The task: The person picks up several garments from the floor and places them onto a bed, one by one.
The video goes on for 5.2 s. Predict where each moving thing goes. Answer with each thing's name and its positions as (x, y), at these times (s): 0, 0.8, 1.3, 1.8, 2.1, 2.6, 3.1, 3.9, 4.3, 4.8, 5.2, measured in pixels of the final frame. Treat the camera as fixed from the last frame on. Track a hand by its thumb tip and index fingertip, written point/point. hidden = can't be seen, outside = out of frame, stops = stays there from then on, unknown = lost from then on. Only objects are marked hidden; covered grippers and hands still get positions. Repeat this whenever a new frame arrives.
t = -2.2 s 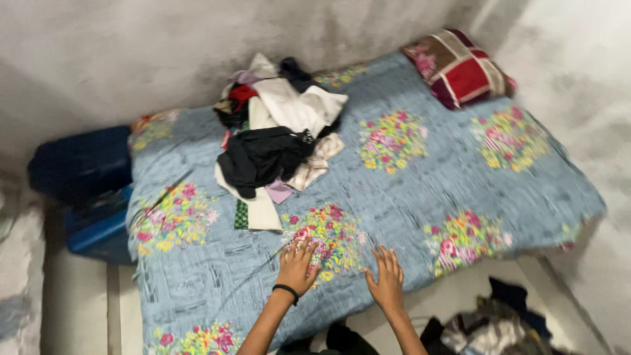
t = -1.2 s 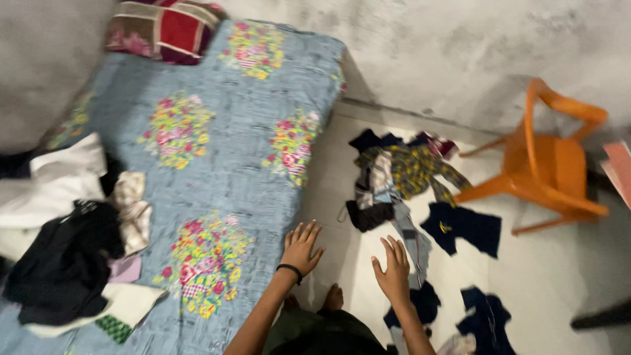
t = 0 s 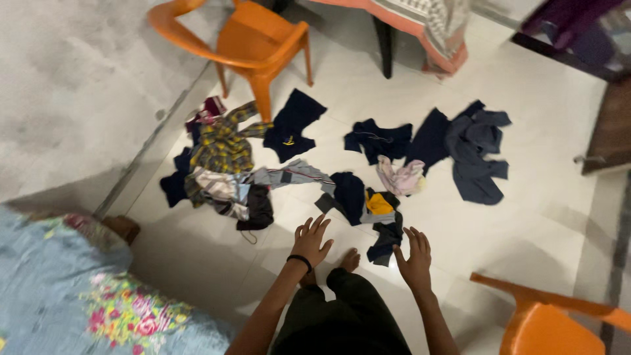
navy shorts with drawstring: (378, 140) (378, 140) (378, 140) (378, 140) (378, 140) (378, 140) (378, 140) (410, 140) (398, 145) (443, 159) (459, 234)
left hand: (331, 242)/(327, 220) (354, 182)/(355, 163) (335, 155)/(341, 139) (367, 140)/(374, 124) (369, 141)/(377, 120) (389, 133)/(398, 113) (396, 128)/(407, 108) (396, 128)/(401, 119) (396, 120)/(402, 107) (445, 105)/(464, 100) (508, 183)/(535, 190)
right hand: (395, 246)/(406, 229) (407, 190)/(420, 175) (395, 173)/(412, 161) (422, 143)/(438, 132) (423, 155)/(441, 141) (419, 147)/(435, 129) (426, 130)/(422, 111) (432, 129)/(430, 116) (427, 123)/(431, 109) (483, 151)/(501, 134) (465, 245)/(490, 245)

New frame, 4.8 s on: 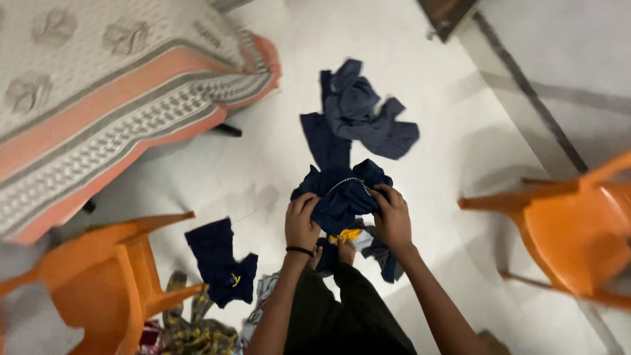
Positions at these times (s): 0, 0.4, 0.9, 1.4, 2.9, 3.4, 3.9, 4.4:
navy shorts with drawstring: (342, 195) (440, 247) (554, 319) outside outside outside outside outside
left hand: (311, 215)/(318, 197) (432, 235)/(456, 226) (554, 302)/(592, 308) outside outside outside outside outside
right hand: (378, 211)/(372, 190) (467, 299)/(478, 278) outside outside outside outside outside outside

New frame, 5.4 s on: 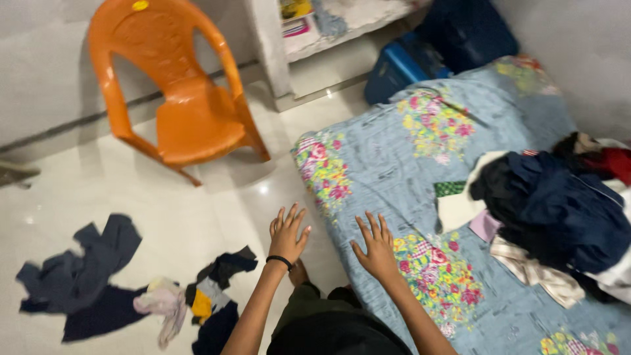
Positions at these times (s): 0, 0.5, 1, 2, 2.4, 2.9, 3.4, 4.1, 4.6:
left hand: (308, 228)/(304, 210) (255, 248)/(245, 231) (222, 276)/(203, 268) outside outside outside outside outside outside
right hand: (352, 243)/(357, 216) (301, 246)/(297, 220) (261, 240)/(244, 222) (171, 342)/(145, 344) (137, 346)/(110, 349) (66, 348)/(36, 353) (23, 344)/outside outside outside

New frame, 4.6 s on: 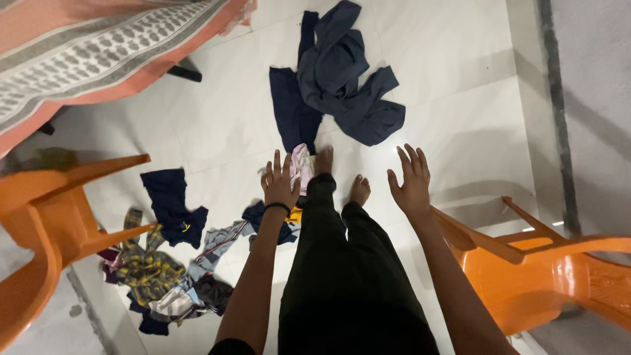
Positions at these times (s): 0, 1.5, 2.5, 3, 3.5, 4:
slate blue garment: (334, 64) (346, 56) outside outside outside outside
left hand: (298, 180)/(289, 154) (348, 95)/(348, 95) outside outside outside outside
right hand: (389, 171)/(400, 148) (364, 88)/(367, 72) (498, 40)/outside outside outside outside

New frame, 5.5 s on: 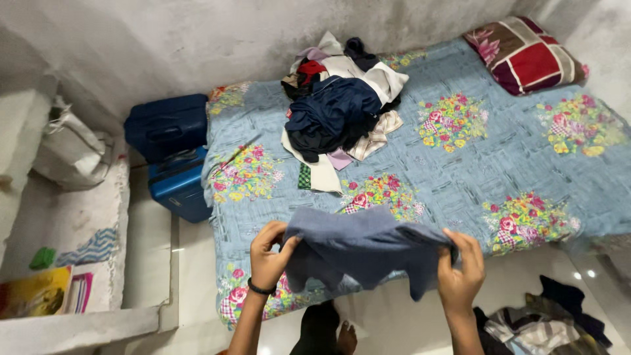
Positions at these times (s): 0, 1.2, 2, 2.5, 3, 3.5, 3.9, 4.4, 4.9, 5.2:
slate blue garment: (363, 248) (348, 132) stops
beige and light blue patterned cloth: (518, 330) (518, 330) (518, 330) (518, 330) (518, 330) (518, 330) (518, 330) (518, 330) (543, 339) outside
left hand: (299, 238)/(294, 231) (336, 185)/(324, 167) (395, 255)/(404, 234) (442, 289)/(461, 270) outside outside outside outside outside outside
right hand: (442, 243)/(448, 230) (397, 166)/(405, 147) (465, 306)/(490, 300) outside outside outside outside outside outside outside

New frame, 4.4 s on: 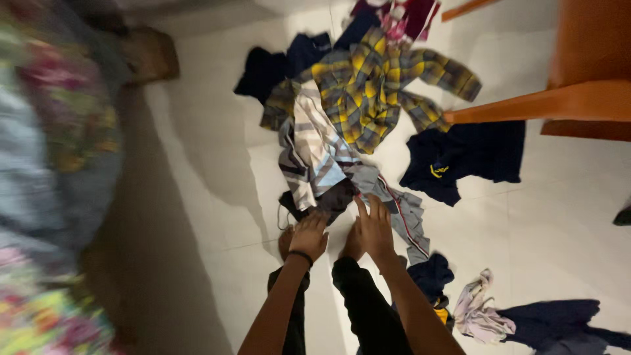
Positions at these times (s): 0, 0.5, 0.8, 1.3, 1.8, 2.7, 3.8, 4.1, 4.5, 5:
beige and light blue patterned cloth: (313, 146) (317, 140) (327, 174) (362, 275) (292, 320) outside outside outside outside hidden
left hand: (327, 234)/(327, 213) (327, 185)/(327, 180) (321, 218)/(325, 202) outside outside outside outside outside outside outside
right hand: (358, 218)/(358, 196) (342, 186)/(337, 173) (354, 228)/(349, 211) outside outside outside outside outside outside outside

